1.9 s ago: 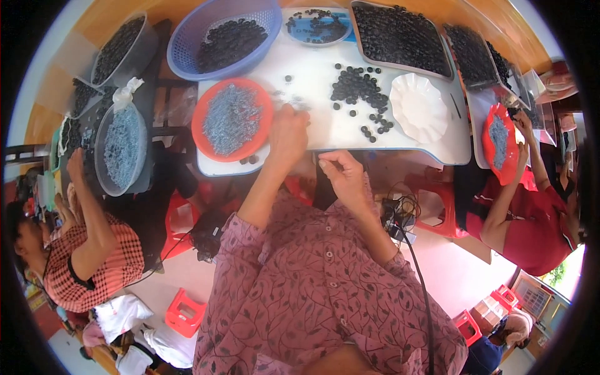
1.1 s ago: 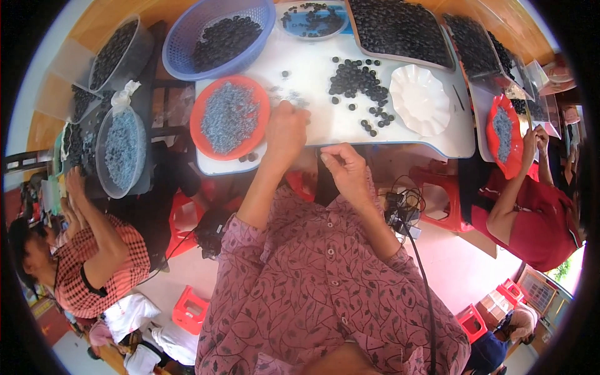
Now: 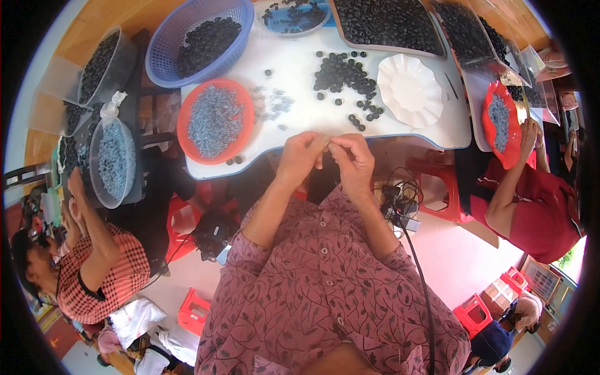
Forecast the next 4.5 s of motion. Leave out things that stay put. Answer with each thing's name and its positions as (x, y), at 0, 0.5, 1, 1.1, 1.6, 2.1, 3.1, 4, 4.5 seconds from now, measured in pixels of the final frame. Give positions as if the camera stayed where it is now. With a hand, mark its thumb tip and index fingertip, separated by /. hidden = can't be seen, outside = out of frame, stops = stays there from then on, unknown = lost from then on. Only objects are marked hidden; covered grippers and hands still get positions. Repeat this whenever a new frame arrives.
small black round cap: (338, 102) (339, 102) (335, 115) (335, 118) (320, 139) (320, 144) (324, 153) stops
left hand: (326, 138)/(330, 144) (337, 108)/(335, 104) (334, 117)/(330, 112) (332, 123)/(329, 116) (313, 141)/(320, 127) (314, 145)/(320, 133) (320, 155)/(326, 144) stops
right hand: (334, 146)/(334, 139) (347, 142)/(347, 138) (346, 144)/(346, 139) (347, 143)/(347, 138) (342, 145)/(342, 138) (333, 150)/(332, 143) (327, 157)/(329, 152) (366, 124)/(366, 115) (372, 112)/(372, 98)

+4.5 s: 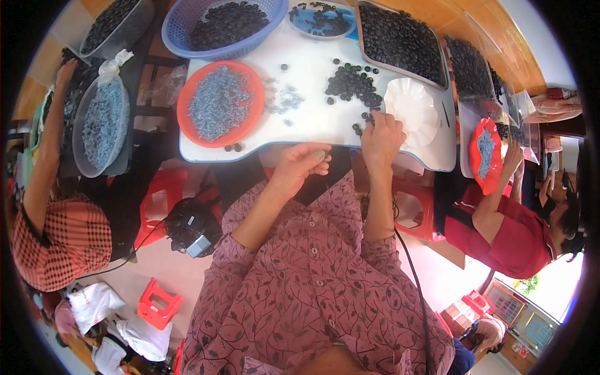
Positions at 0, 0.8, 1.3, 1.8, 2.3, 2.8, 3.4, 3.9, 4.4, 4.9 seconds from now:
small black round cap: (327, 153) (326, 154) (325, 155) (319, 149) (315, 147) (310, 146) (311, 146) (311, 145) (311, 147) (304, 151)
small black round cap: hidden hidden hidden (342, 132) (325, 144) (317, 145) (315, 145) (316, 146) (314, 148) (308, 152)
left hand: (321, 153)/(327, 148) (321, 153)/(328, 148) (319, 152)/(326, 147) (310, 147)/(322, 141) (305, 146)/(318, 138) (300, 145)/(310, 138) unknown
right hand: (372, 125)/(374, 112) (360, 125)/(359, 114) (357, 122)/(354, 116) (344, 136)/(343, 125) (330, 147)/(331, 137) (318, 151)/(320, 141) (316, 152)/(318, 142) (316, 152)/(320, 143) (314, 153)/(318, 144) (313, 153)/(312, 149)

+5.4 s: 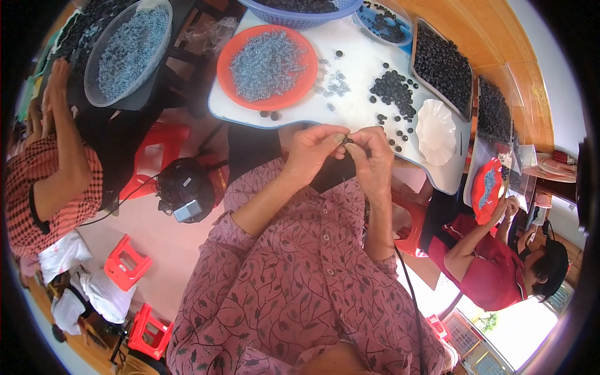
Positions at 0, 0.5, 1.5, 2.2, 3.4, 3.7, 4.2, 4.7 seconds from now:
small black round cap: (345, 140) (346, 139) hidden (338, 137) (351, 158) hidden hidden hidden
left hand: (339, 136)/(346, 131) (339, 135)/(349, 132) (341, 142)/(346, 136) (330, 136)/(340, 130) (346, 163)/(353, 150) (335, 101)/(335, 94) (307, 2)/outside (361, 108)/(362, 105)
right hand: (351, 144)/(354, 139) (350, 143)/(354, 139) (350, 146)/(349, 138) (352, 149)/(353, 138) (355, 162)/(357, 160) (352, 154)/(351, 151) (344, 155)/(344, 153) (354, 154)/(356, 150)

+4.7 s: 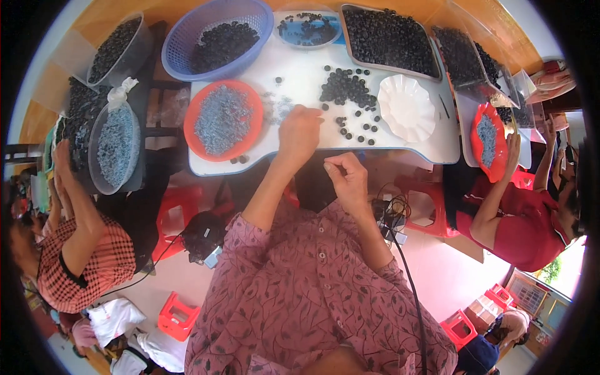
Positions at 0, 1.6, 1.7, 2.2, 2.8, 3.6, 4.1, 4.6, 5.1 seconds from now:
small black round cap: hidden (317, 148) (316, 148) (302, 158) (295, 163) stops
left hand: (319, 121)/(320, 117) (311, 151)/(317, 140) (309, 151)/(316, 141) (294, 162)/(299, 151) (287, 166)/(291, 155) (291, 164)/(295, 155) (292, 164)/(297, 156) (288, 160)/(294, 150) (289, 161)/(294, 152)
right hand: (329, 166)/(330, 161) (330, 159)/(331, 155) (329, 159)/(330, 155) (315, 148)/(314, 143) (307, 125)/(309, 121) (319, 121)/(317, 113) (322, 131)/(321, 127) (311, 151)/(309, 146) (304, 162)/(304, 158)

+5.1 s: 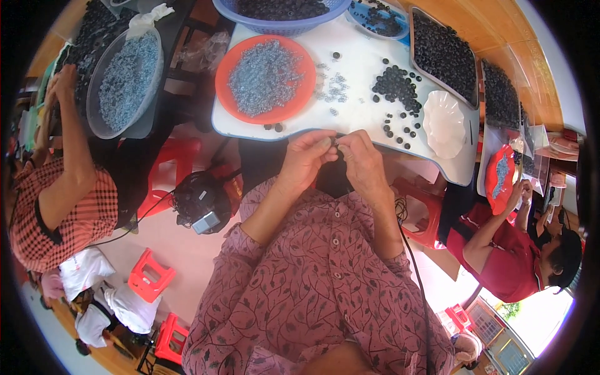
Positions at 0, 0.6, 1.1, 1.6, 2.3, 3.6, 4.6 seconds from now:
small black round cap: (334, 142) (338, 146) (339, 144) (339, 148) (338, 150) (342, 142) (346, 141)
left hand: (326, 141)/(332, 133) (333, 146)/(339, 138) (333, 145)/(339, 139) (331, 147)/(338, 140) (331, 148)/(338, 141) (332, 139)/(342, 133) (336, 139)/(347, 133)
right hand: (344, 146)/(344, 143) (347, 151)/(348, 148) (370, 119)/(370, 116) (372, 100)/(373, 97) (383, 124)/(384, 118) (362, 134)/(363, 122) (353, 143)/(355, 136)

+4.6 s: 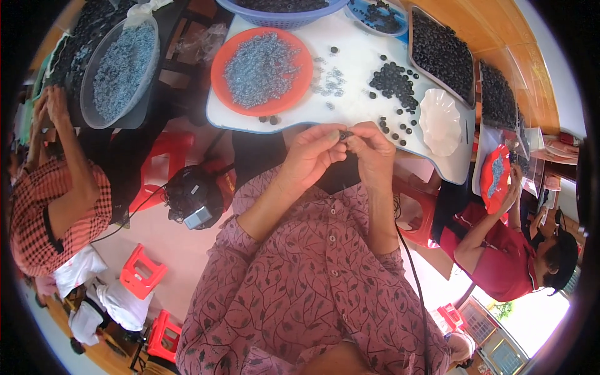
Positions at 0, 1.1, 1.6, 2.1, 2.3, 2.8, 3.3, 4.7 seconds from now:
small black round cap: (372, 95) (372, 95) (372, 95) (372, 95) (372, 95) (372, 95) (372, 95) (349, 132)
left hand: (332, 133)/(343, 127) (331, 134)/(339, 128) (334, 141)/(338, 136) (335, 143)/(338, 141) (333, 140)/(336, 137) (327, 128)/(331, 125) (291, 2)/(292, 9) (340, 131)/(345, 123)
right hand: (349, 138)/(351, 131) (346, 142)/(349, 136) (343, 145)/(346, 140) (339, 152)/(339, 145) (339, 152)/(339, 140) (356, 133)/(359, 122) (375, 106)/(377, 100) (354, 136)/(355, 127)

